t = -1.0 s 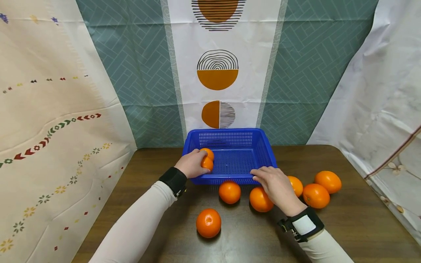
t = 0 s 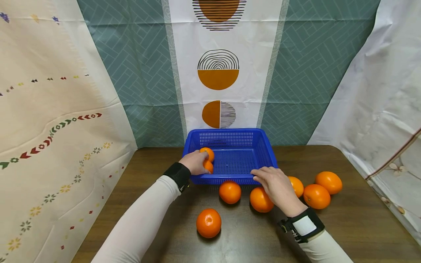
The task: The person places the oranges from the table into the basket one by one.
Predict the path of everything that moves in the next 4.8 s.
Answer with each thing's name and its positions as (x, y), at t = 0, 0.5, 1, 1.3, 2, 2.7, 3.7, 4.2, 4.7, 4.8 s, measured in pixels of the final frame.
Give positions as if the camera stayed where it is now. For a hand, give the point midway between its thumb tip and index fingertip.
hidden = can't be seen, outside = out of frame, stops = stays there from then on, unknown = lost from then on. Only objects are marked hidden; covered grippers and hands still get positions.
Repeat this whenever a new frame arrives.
left hand: (207, 166) (208, 167) (208, 168) (208, 167) (208, 165) (209, 161) (206, 165) (206, 170) (208, 175) (209, 176)

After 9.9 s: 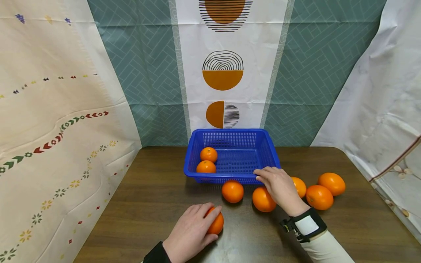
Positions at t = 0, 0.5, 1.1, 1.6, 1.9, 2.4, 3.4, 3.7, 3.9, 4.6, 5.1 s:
orange: (211, 221) (211, 218) (212, 207) (213, 195) (214, 188) (218, 177) (221, 158) (221, 154) (222, 151) (225, 148) (226, 148)
left hand: (218, 223) (218, 221) (218, 209) (220, 197) (221, 191) (224, 179) (225, 158) (226, 153) (226, 150) (230, 147) (231, 147)

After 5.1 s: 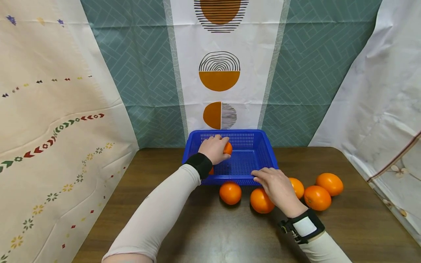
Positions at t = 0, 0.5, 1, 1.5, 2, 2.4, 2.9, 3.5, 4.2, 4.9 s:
orange: (224, 149) (226, 149) (224, 152) (225, 156) stops
left hand: (228, 148) (230, 148) (228, 152) (229, 156) (227, 158) (227, 158) (228, 157) (227, 150) (221, 150) (217, 158)

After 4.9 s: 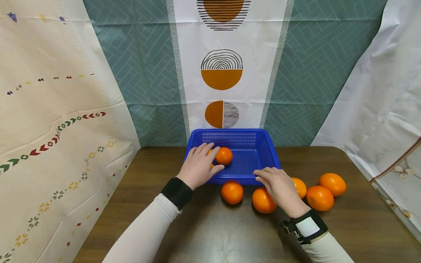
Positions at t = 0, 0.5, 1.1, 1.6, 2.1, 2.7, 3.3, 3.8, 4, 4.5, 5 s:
left hand: (219, 157) (214, 165) (207, 173) (203, 174) (202, 176) stops
right hand: (253, 176) (253, 176) (253, 176) (253, 176) (253, 176) (253, 176) (253, 176) (253, 176) (255, 175) (266, 175) (283, 175)

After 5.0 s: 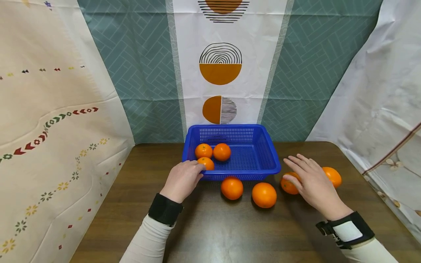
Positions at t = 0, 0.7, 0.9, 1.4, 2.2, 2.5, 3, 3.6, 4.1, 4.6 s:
orange: (329, 178) (329, 178) (329, 178) (329, 178) (329, 178) (328, 179) (329, 179) (329, 179) (329, 175) (322, 167)
right hand: (283, 170) (308, 165) (313, 163) (322, 165) (321, 169) (321, 171) (322, 172) (322, 172) (321, 168) (313, 161)

